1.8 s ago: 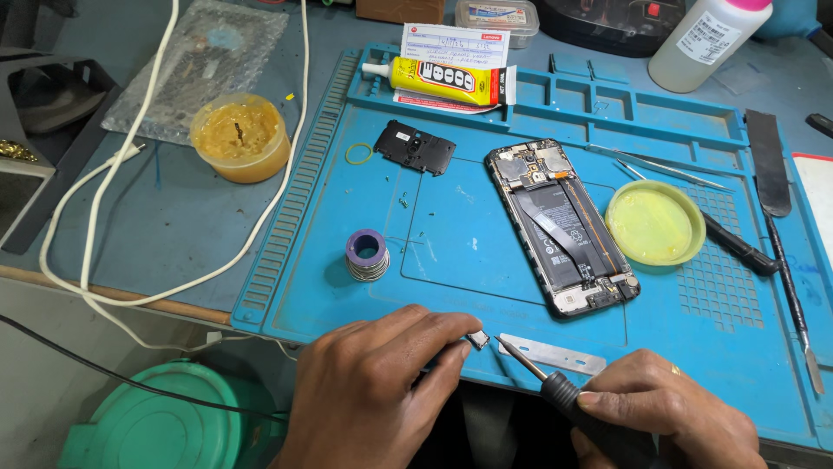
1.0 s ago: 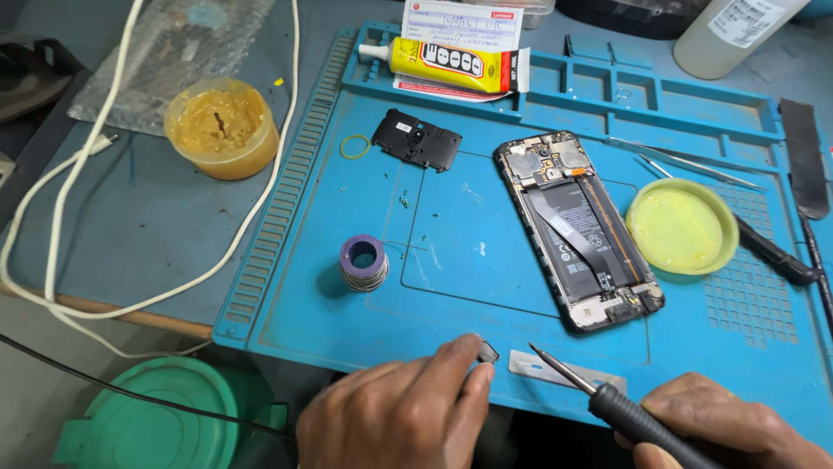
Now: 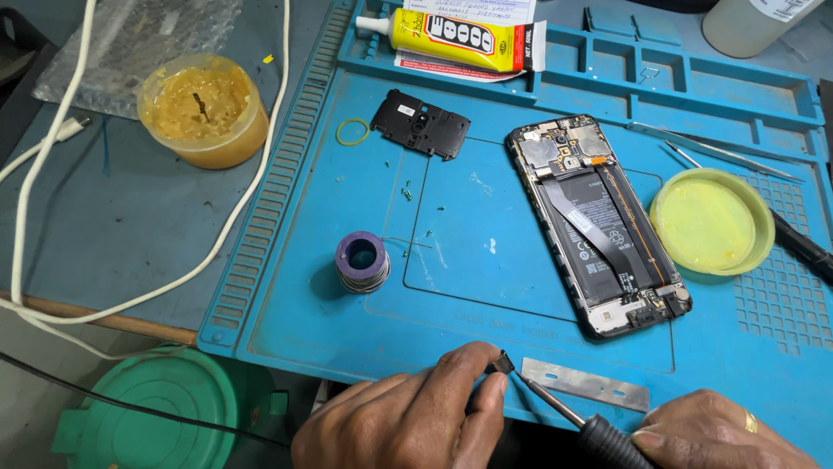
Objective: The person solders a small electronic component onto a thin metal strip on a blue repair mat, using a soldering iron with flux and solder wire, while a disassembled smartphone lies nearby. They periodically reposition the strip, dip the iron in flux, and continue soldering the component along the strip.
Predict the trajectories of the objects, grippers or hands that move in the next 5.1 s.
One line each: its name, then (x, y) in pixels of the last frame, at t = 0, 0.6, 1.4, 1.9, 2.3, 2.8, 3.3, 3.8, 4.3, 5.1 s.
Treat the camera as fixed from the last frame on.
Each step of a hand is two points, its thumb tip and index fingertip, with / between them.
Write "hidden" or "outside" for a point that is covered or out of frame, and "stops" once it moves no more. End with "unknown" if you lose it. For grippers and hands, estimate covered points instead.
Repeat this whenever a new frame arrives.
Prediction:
black soldering iron: (612, 446) (612, 447) (611, 448) (608, 446) (613, 447) (608, 448) (607, 448) (605, 447) (605, 440) (718, 359)
small square electronic component: (502, 363) (503, 364) (506, 365) (508, 372) (510, 372) (509, 372) (509, 372) (508, 372) (507, 368) (488, 328)
left hand: (484, 390)/(475, 355) (485, 389)/(476, 357) (486, 387)/(478, 354) (485, 390)/(479, 365) (487, 391)/(482, 363) (489, 392)/(482, 361) (487, 392)/(480, 361) (485, 393)/(480, 357) (483, 385)/(479, 355) (473, 333)/(461, 299)
right hand: (663, 468)/(639, 426) outside/(638, 427) outside/(639, 430) outside/(637, 431) outside/(638, 428) outside/(634, 431) outside/(634, 434) outside/(632, 433) (660, 463)/(631, 419) (723, 345)/(680, 321)

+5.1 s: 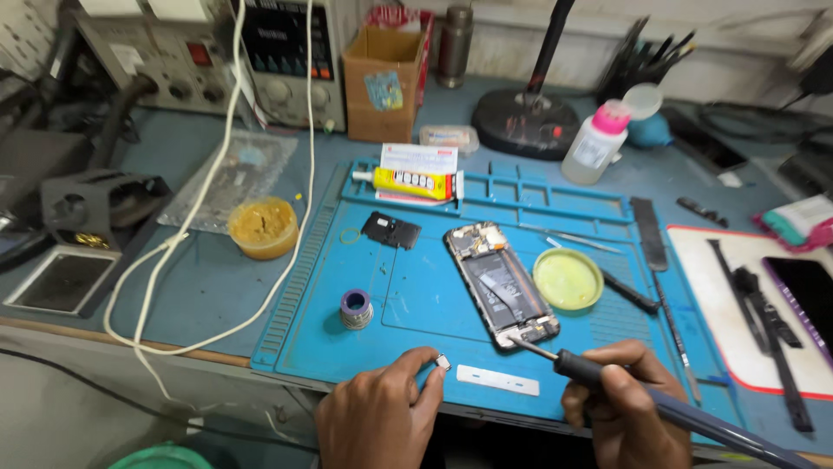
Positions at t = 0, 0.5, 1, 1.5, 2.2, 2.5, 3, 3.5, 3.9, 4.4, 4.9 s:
black soldering iron: (618, 384) (600, 361) (571, 295) (366, 351) (290, 409) (168, 270) (170, 269) (190, 237) (199, 223) (184, 237) (174, 242)
left hand: (437, 377)/(428, 354) (443, 357)/(430, 336) (418, 331)/(417, 314) outside outside (6, 292)/outside (85, 276)/(67, 268) (76, 274)/(67, 273) (82, 276)/(68, 274) stops
right hand: (616, 371)/(591, 360) (577, 348)/(574, 331) (598, 313)/(580, 283) (352, 403)/(352, 367) (301, 435)/(283, 396) (122, 288)/(138, 256) (136, 283)/(133, 262) (138, 259)/(159, 252) (144, 235)/(181, 254) (133, 259)/(137, 241) (129, 268)/(129, 245)

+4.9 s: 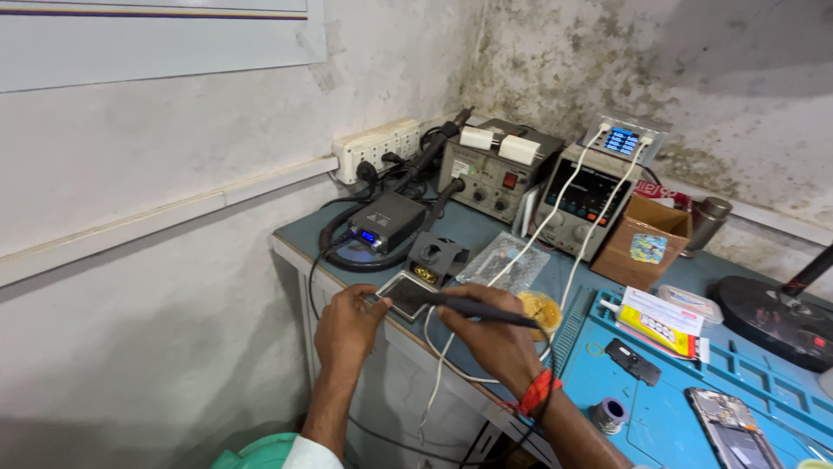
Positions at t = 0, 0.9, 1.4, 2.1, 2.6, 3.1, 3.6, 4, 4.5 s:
black soldering iron: (474, 309) (463, 324) (470, 311) (461, 325) (473, 307) (457, 333) (483, 302) (471, 316) (479, 300)

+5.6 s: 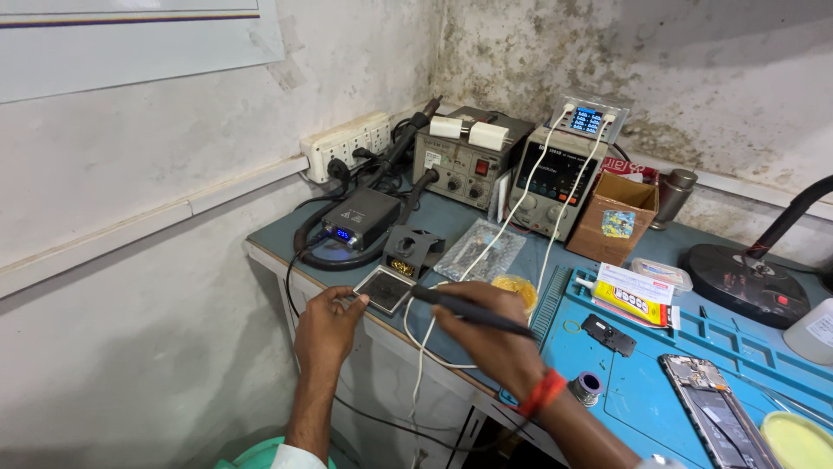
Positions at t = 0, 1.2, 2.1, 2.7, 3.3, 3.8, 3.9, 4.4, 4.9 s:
black soldering iron: (469, 310) outside outside outside outside outside outside stops
small square electronic component: hidden (654, 467) (654, 467) (634, 463) (607, 464) (601, 463) (596, 462) (579, 455) (587, 457)
left hand: (366, 300)/(353, 298) (634, 418)/(621, 409) (651, 460)/(631, 437) (627, 457)/(613, 450) (600, 455)/(588, 447) (597, 453)/(589, 445) (593, 450)/(585, 441) (572, 445)/(566, 439) (584, 445)/(582, 436)
right hand: (439, 312)/(440, 293) outside outside outside outside outside outside outside outside

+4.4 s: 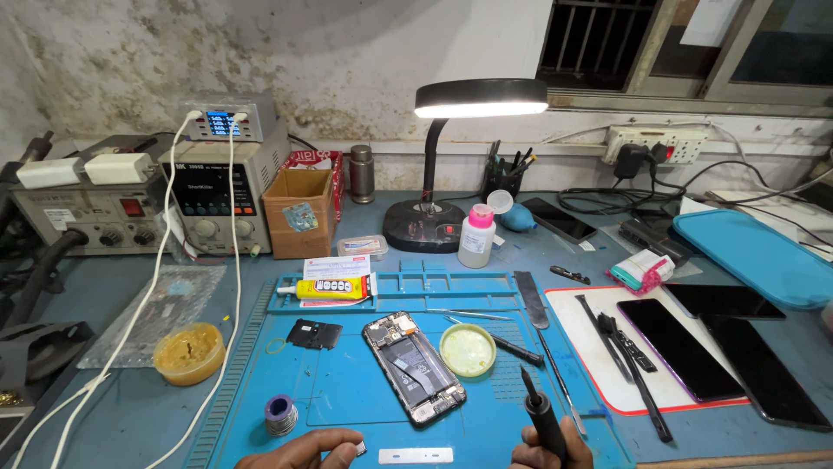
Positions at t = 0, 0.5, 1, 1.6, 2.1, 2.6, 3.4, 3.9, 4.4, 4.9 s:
black soldering iron: (544, 423) (545, 423) (551, 428) (529, 417) (499, 400) (482, 404) (473, 408) (473, 410) (479, 403) (477, 402)
left hand: (352, 443)/(350, 438) (355, 438)/(356, 428) (352, 442)/(351, 438) (370, 433)/(368, 420) (446, 412)/(445, 399) (469, 424)/(463, 386) (473, 420)/(447, 400) (474, 423)/(449, 404) (468, 421)/(458, 388) (464, 419)/(457, 391)
right hand: (569, 420)/(536, 432) (568, 420)/(539, 435) (568, 427)/(545, 446) (554, 425)/(520, 410) (520, 428)/(508, 398) (512, 416)/(471, 405) (493, 413)/(464, 417) (496, 414)/(471, 423) (512, 429)/(474, 400) (504, 437)/(483, 399)

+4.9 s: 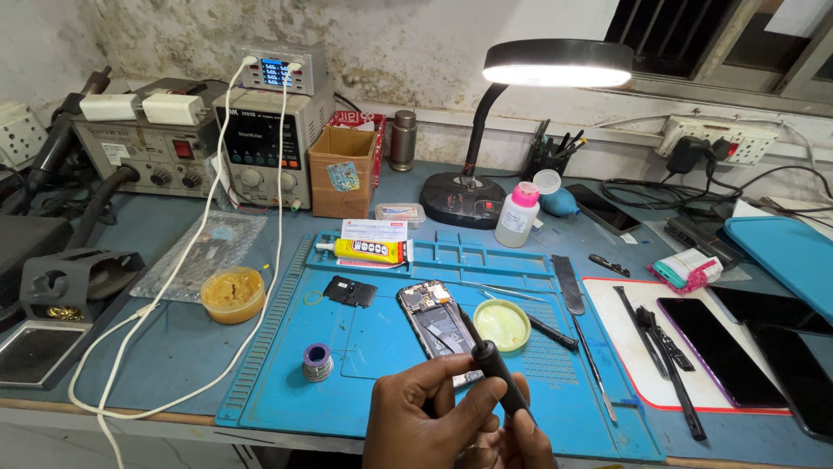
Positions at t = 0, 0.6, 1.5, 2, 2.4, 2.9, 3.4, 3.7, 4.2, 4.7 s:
black soldering iron: (501, 378) (510, 397) (507, 383) (506, 390) (500, 389) (496, 391) (437, 337) (225, 343) (127, 337) (146, 311)
left hand: (496, 390)/(488, 363) (505, 404)/(518, 380) (512, 395)/(503, 370) (516, 400)/(494, 382) (513, 396)/(485, 389) (516, 393)/(476, 393) (296, 357)/(277, 374) (12, 369)/outside (67, 366)/(28, 357) (67, 367)/(20, 359)
right hand: (525, 415)/(506, 376) (536, 408)/(501, 386) (537, 403)/(494, 373) (534, 400)/(493, 375) (533, 406)/(491, 384) (514, 405)/(483, 386) (454, 344)/(444, 323) (182, 364)/(188, 327) (84, 359)/(78, 330) (76, 325)/(104, 332)

